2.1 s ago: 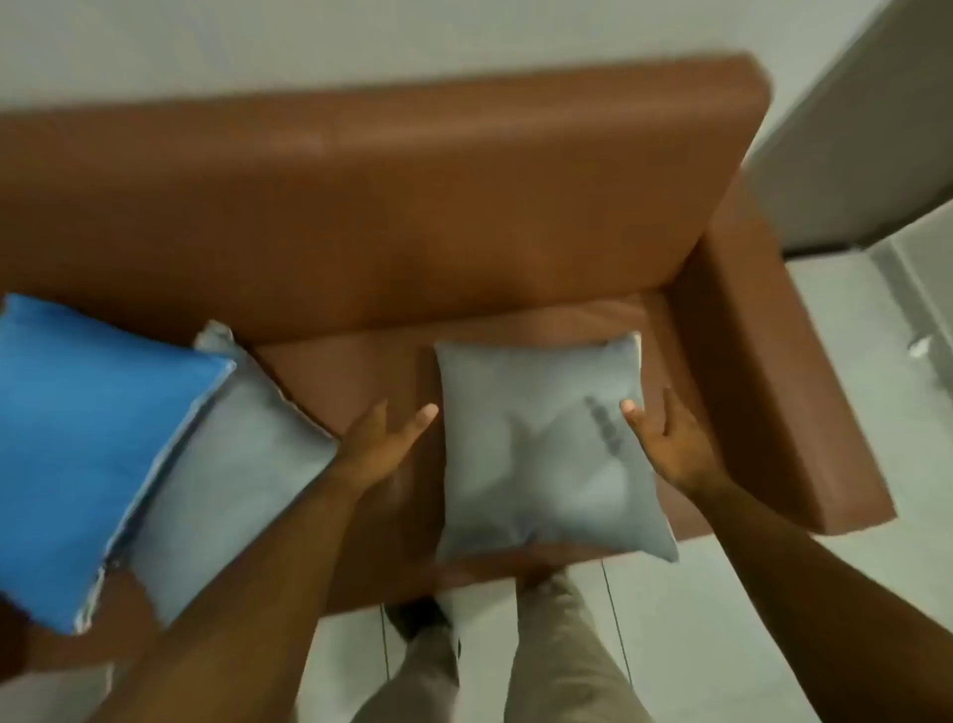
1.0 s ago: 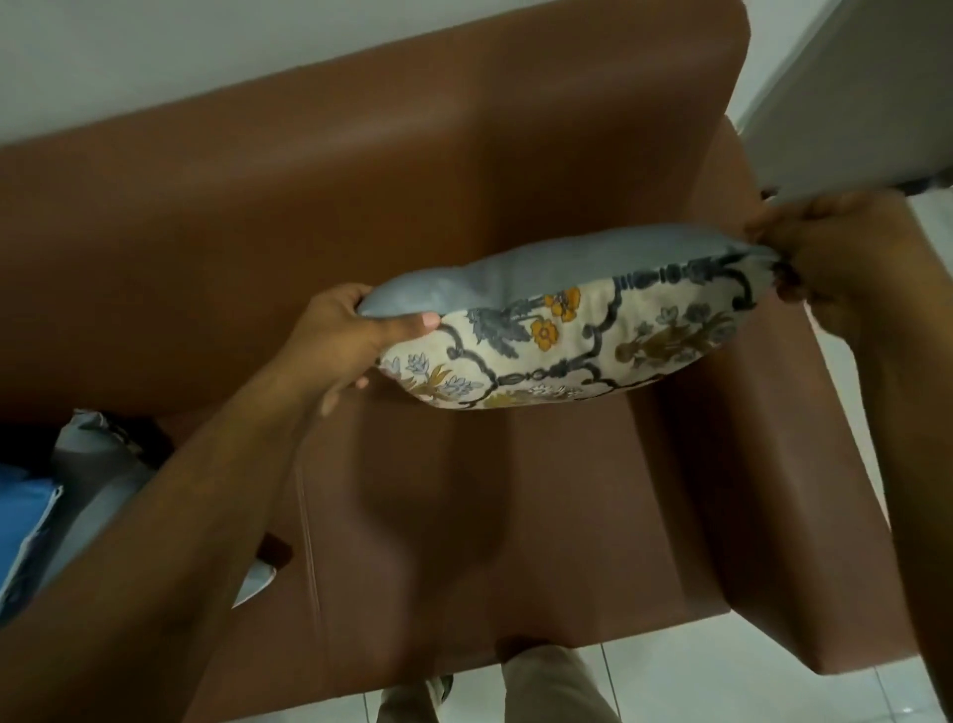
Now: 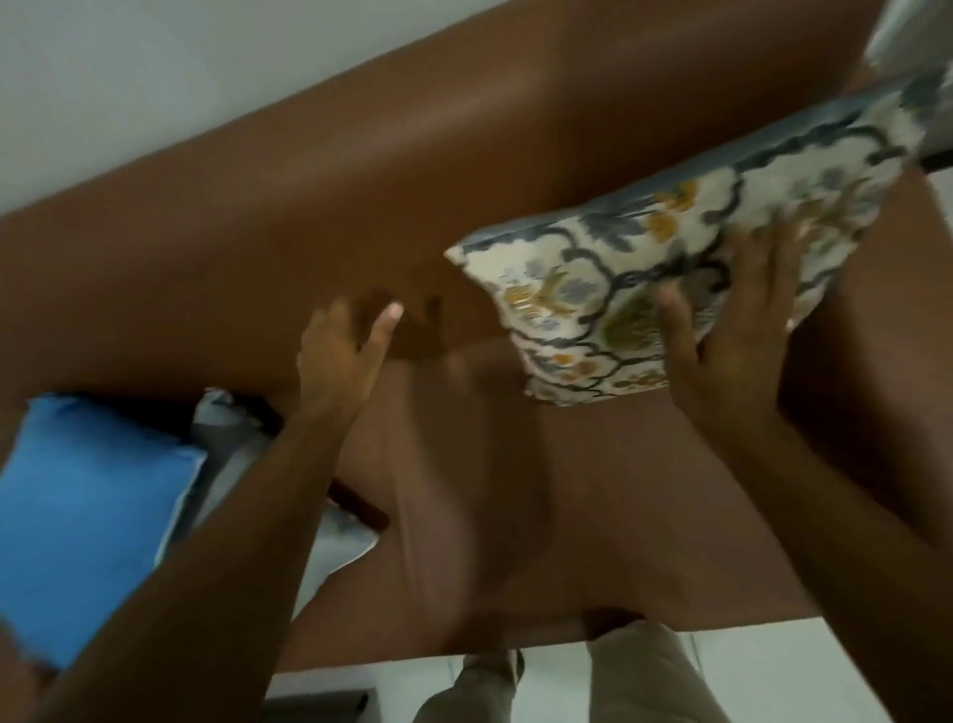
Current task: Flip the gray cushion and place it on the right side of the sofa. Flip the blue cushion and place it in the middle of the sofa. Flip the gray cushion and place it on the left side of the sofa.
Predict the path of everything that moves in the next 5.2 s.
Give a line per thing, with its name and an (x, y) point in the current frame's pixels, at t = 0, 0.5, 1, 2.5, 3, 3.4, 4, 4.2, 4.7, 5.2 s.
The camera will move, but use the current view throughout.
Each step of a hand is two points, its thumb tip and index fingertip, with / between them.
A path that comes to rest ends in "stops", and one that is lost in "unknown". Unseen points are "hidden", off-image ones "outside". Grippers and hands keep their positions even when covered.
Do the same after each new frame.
gray cushion with cream floral front: (677, 268) (747, 301) stops
blue cushion with fan-patterned front: (86, 514) (86, 514) (127, 509) (347, 371) (357, 365) stops
gray cushion with cream floral front: (253, 492) (253, 492) (253, 492) (253, 492) (253, 492) (243, 520) (72, 459) (78, 434) (89, 426) (114, 415)
left hand: (395, 302)/(367, 307) (111, 582)/(78, 588) outside/(24, 620) (185, 343)/(138, 308) (118, 499)/(104, 499) (146, 600)/(192, 592) outside outside outside (19, 462)/outside
right hand: (669, 285)/(740, 233) (188, 523)/(237, 450) (112, 487)/(147, 459) (299, 268)/(323, 211) (192, 438)/(242, 375) (224, 535)/(301, 487) outside/(36, 405) outside/(32, 331) (25, 383)/(69, 326) (87, 440)/(127, 403)

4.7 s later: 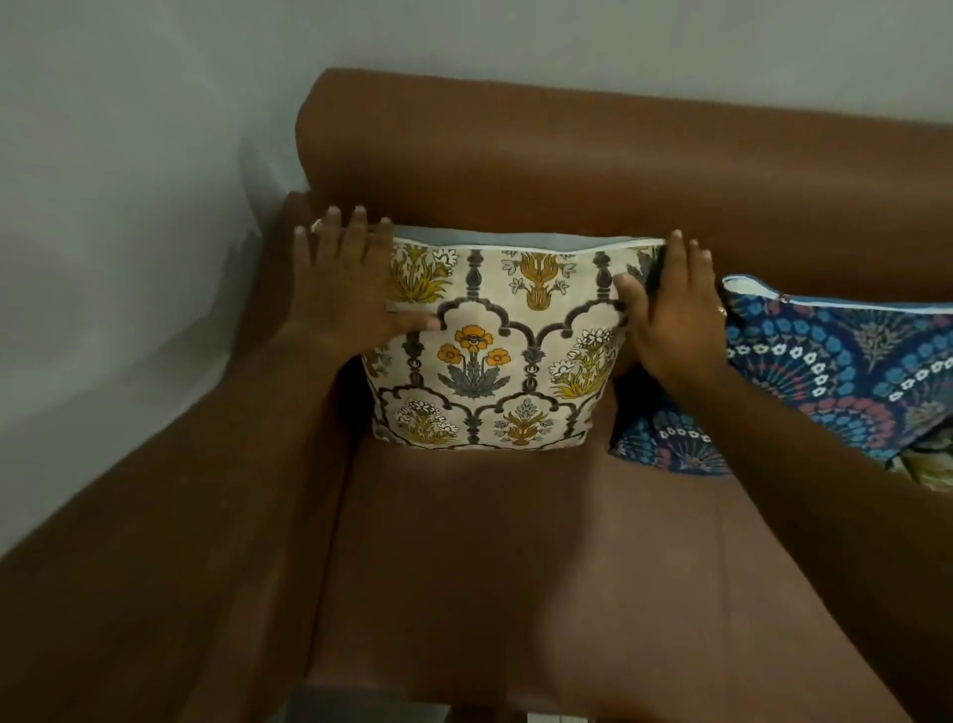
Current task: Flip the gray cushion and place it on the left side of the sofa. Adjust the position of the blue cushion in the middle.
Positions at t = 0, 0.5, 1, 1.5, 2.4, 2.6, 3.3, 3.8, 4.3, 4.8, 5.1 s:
blue cushion with fan-patterned front: (797, 380) (797, 380) (797, 380) (797, 380) (797, 380) (797, 380) (798, 390) (772, 386) (755, 354) (774, 340) (793, 339)
gray cushion with cream floral front: (488, 340) (491, 337) (412, 301) (409, 314) (397, 319) (399, 323) (425, 342) stops
left hand: (443, 319)/(380, 216) (496, 352)/(442, 268) (376, 324)/(298, 286) (383, 339)/(303, 297) (350, 342)/(257, 304) (361, 349)/(288, 312) (830, 393)/(772, 302) (853, 398)/(747, 329) (752, 403)/(656, 364) (758, 373)/(663, 334) (812, 372)/(702, 293)
right hand: (625, 272)/(679, 235) (544, 356)/(580, 333) (471, 255)/(505, 265) (440, 288)/(476, 229) (462, 267)/(494, 215) (443, 286)/(474, 229) (945, 441)/outside outside/(914, 372) outside outside outside

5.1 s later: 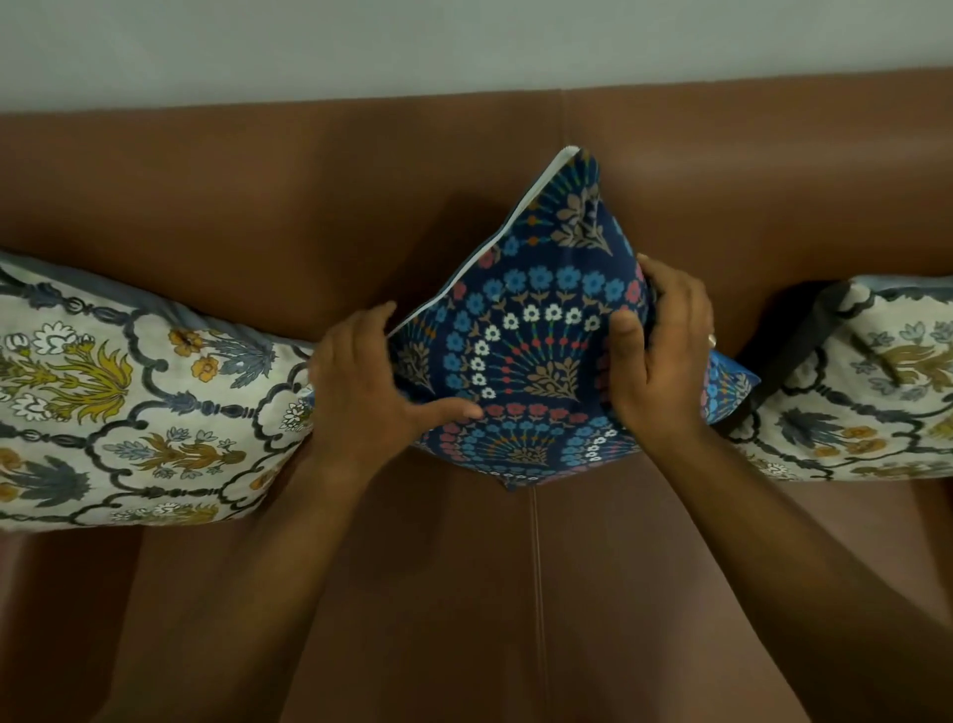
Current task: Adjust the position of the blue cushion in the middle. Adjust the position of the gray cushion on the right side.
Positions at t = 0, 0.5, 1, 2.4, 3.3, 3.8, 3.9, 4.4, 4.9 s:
gray cushion with cream floral front: (864, 385) (864, 385) (864, 385) outside outside outside outside outside outside
blue cushion with fan-patterned front: (536, 346) (527, 354) (544, 355) (706, 395) stops
left hand: (480, 400)/(390, 315) (491, 383)/(404, 333) (457, 393)/(400, 339) outside/(874, 327) outside outside/(915, 331) outside outside outside/(893, 300)
right hand: (632, 300)/(640, 261) (592, 275)/(604, 253) (645, 349)/(679, 294) outside outside outside outside outside outside

